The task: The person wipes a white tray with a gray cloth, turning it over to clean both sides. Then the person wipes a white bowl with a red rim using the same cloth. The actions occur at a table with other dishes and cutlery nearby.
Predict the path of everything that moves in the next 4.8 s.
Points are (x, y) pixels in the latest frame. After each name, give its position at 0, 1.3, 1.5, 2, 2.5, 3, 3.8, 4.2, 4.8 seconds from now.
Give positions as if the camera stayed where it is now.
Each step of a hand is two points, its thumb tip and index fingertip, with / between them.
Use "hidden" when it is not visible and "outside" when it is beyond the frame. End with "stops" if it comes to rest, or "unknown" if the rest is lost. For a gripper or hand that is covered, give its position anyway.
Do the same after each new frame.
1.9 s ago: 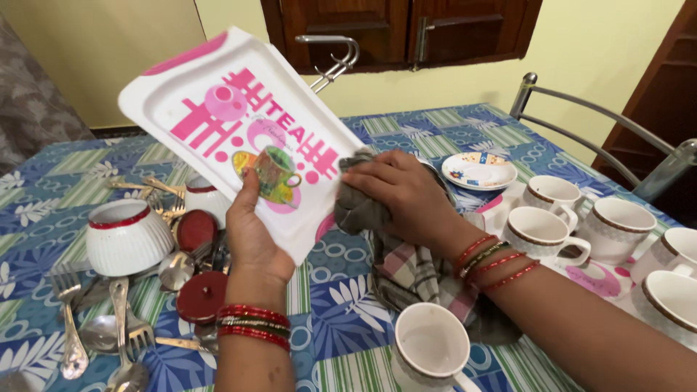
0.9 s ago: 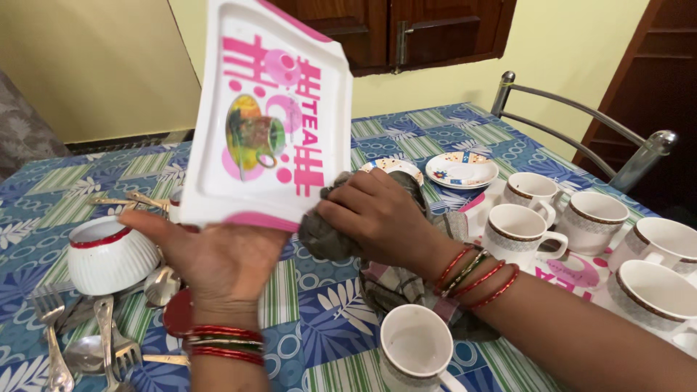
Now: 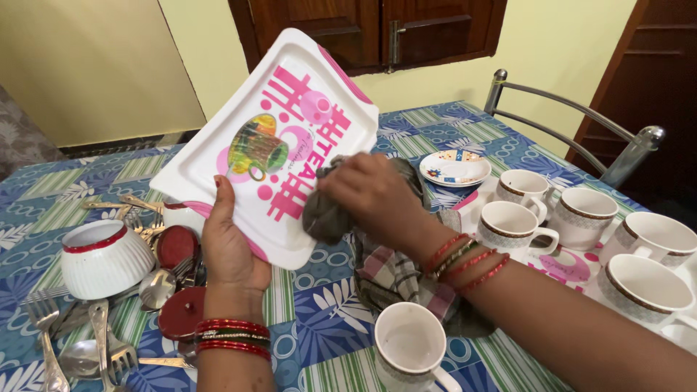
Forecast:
white tray with pink TEA print: (272, 150) (308, 168) (307, 172) (281, 164) (300, 165) (278, 161) (237, 187) (258, 253) (207, 267)
small gray cloth: (335, 207) (312, 172) (307, 197) (347, 178) (313, 246) (328, 255) (370, 283) stops
left hand: (216, 177)/(245, 156) (214, 189)/(266, 153) (215, 187)/(267, 155) (178, 186)/(232, 147) (204, 185)/(254, 171) (182, 181)/(235, 177) (105, 199)/(141, 203) (194, 196)/(138, 191) (120, 231)/(94, 247)
right hand: (337, 204)/(323, 189) (291, 198)/(277, 160) (295, 216)/(281, 177) (338, 196)/(338, 158) (309, 266)/(305, 242) (300, 287)/(335, 251) (317, 181)/(303, 157) (317, 201)/(298, 184) (330, 203)/(316, 206)

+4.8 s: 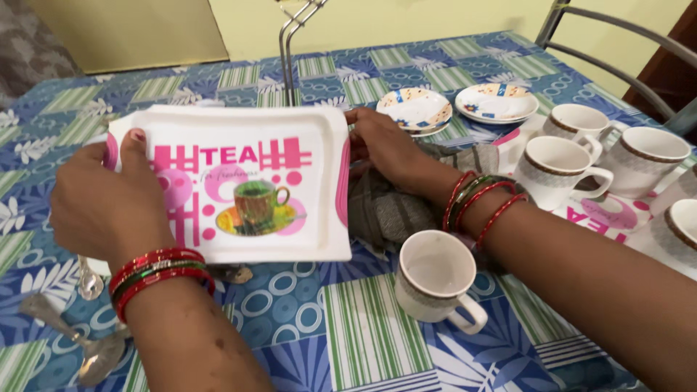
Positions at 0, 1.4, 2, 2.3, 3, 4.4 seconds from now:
white tray with pink TEA print: (227, 185) (268, 193) (318, 195) (318, 196) (314, 198) (331, 198)
small gray cloth: (383, 207) (423, 171) (447, 157) (447, 151) (449, 143) (494, 151)
large gray and pink plaid cloth: (457, 201) (480, 218) (484, 222) (483, 219) (478, 215) (518, 192)
left hand: (137, 139)/(114, 155) (181, 147)/(155, 167) (235, 178)/(217, 174) (235, 182)/(222, 183) (233, 181)/(216, 182) (341, 199)/(306, 170)
right hand: (355, 129)/(340, 132) (371, 202)/(324, 169) (408, 191)/(362, 175) (411, 194)/(363, 179) (415, 189)/(385, 174) (359, 213)/(358, 197)

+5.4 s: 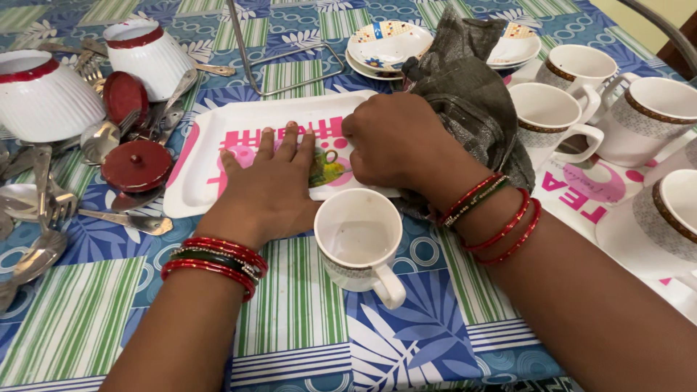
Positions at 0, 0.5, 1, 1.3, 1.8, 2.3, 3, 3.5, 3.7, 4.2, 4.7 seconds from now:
white tray with pink TEA print: (285, 152) (274, 139) (280, 141) stops
small gray cloth: (463, 98) (463, 98) (463, 98) (463, 98) (463, 98) (463, 98) (373, 58) (362, 79) (358, 78) (355, 96) (352, 109)
left hand: (349, 212)/(306, 134) (345, 201)/(294, 124) (338, 164)/(297, 130) (330, 155)/(296, 123) (340, 158)/(309, 118) (344, 149)/(340, 128) (281, 78)/(256, 70) (306, 91)/(295, 94) (298, 85)/(301, 92) (309, 96)/(318, 98) (323, 115)/(326, 106)
right hand: (362, 153)/(364, 145) (339, 149)/(351, 146) (343, 160)/(352, 151) (355, 127)/(366, 117) (356, 119)/(357, 116) (319, 121)/(292, 73) (358, 104)/(338, 77) (332, 127)/(321, 114) (331, 127)/(315, 111) (323, 119)/(330, 101) (334, 108)/(342, 81)

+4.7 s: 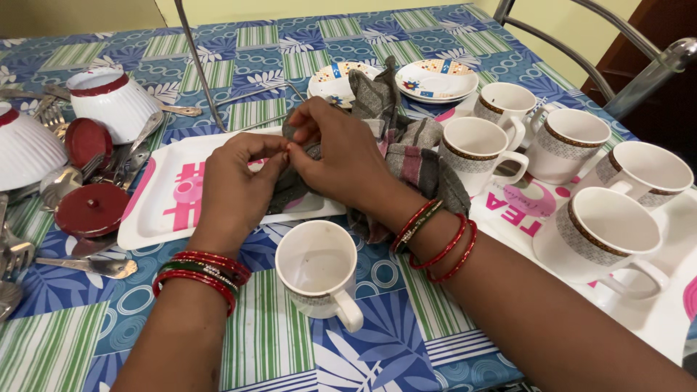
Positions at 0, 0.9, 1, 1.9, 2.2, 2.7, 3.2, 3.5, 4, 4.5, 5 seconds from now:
small gray cloth: (296, 158) (297, 164) (296, 164) (298, 167) (297, 165) (290, 164) (279, 151) (248, 133) (201, 138) (203, 149) (213, 149)
left hand: (284, 155)/(286, 147) (288, 158)/(292, 148) (288, 158)/(292, 148) (287, 161)/(293, 149) (288, 161)/(292, 151) (291, 157)/(278, 160) (263, 136)/(259, 138) (207, 108)/(219, 123) (146, 96)/(157, 94) (190, 117)/(196, 105) (157, 114)/(151, 101)
right hand: (293, 149)/(298, 124) (297, 157)/(298, 138) (298, 156)/(299, 138) (300, 158)/(299, 143) (300, 157)/(299, 143) (303, 153)/(293, 130) (287, 161)/(281, 114) (286, 155)/(282, 86) (259, 164)/(259, 72) (236, 198)/(196, 89) (252, 180)/(249, 134)

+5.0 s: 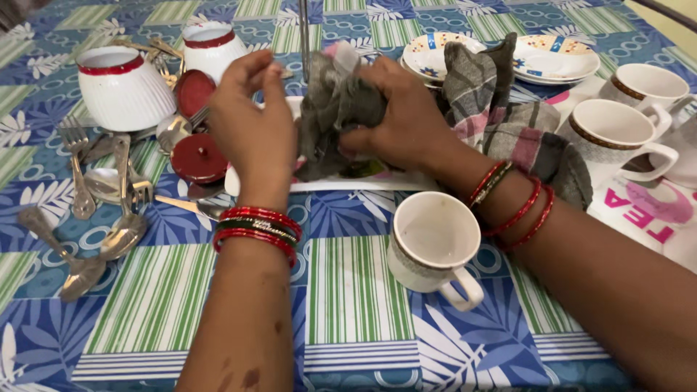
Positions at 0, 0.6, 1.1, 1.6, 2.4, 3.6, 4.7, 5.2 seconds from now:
small gray cloth: (335, 109) (289, 123) (238, 110) (222, 114) (227, 117) (373, 79) (373, 96) (363, 102)
white ribbed bowl with red rim: (124, 89) (124, 89) (124, 89) (129, 81) (133, 83) (327, 79) (337, 100) (329, 106)
left hand: (274, 70)/(268, 57) (244, 111)/(237, 75) (200, 119)/(162, 73) (173, 110)/(125, 69) (146, 81)/(140, 78) (352, 59)/(346, 73) (344, 70)/(337, 104) (326, 65)/(336, 92)
right hand: (350, 145)/(354, 99) (323, 147)/(271, 102) (277, 132)/(218, 99) (265, 131)/(206, 104) (270, 132)/(212, 105) (341, 131)/(363, 9) (343, 145)/(360, 38) (337, 155)/(349, 45)

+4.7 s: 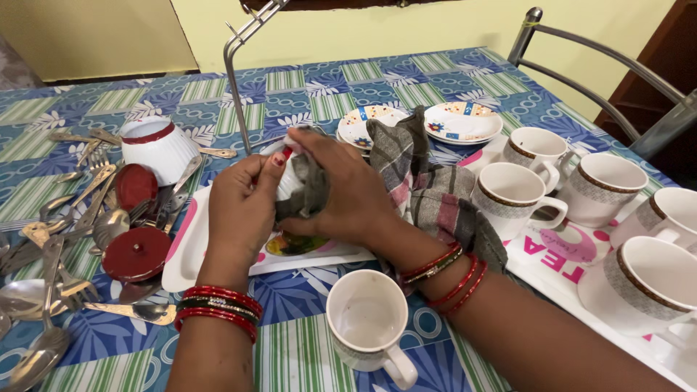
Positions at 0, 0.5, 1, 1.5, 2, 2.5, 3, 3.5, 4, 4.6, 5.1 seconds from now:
small gray cloth: (308, 180) (299, 187) (299, 194) (302, 194) (302, 193) (309, 193) (307, 191) (304, 191) (295, 197) (298, 195) (292, 187)
white ribbed bowl with red rim: (283, 174) (274, 180) (276, 182) (274, 181) (274, 182) (273, 172) (264, 170) (267, 159) (257, 151) stops
left hand: (280, 157)/(278, 186) (263, 154)/(276, 175) (260, 155)/(273, 174) (253, 151)/(268, 170) (248, 147)/(242, 151) (242, 138)/(248, 143) (249, 147)/(262, 141) (261, 154)/(253, 154) (242, 151)/(255, 147) (239, 151)/(260, 143) (212, 148)/(255, 138)
right hand: (286, 227)/(288, 133) (281, 237)/(278, 141) (280, 237)/(280, 145) (279, 239)/(281, 146) (283, 239)/(278, 156) (288, 226)/(290, 156) (288, 224)/(286, 159) (292, 215)/(285, 168) (292, 220)/(272, 165) (296, 205)/(276, 172) (287, 212)/(265, 187)

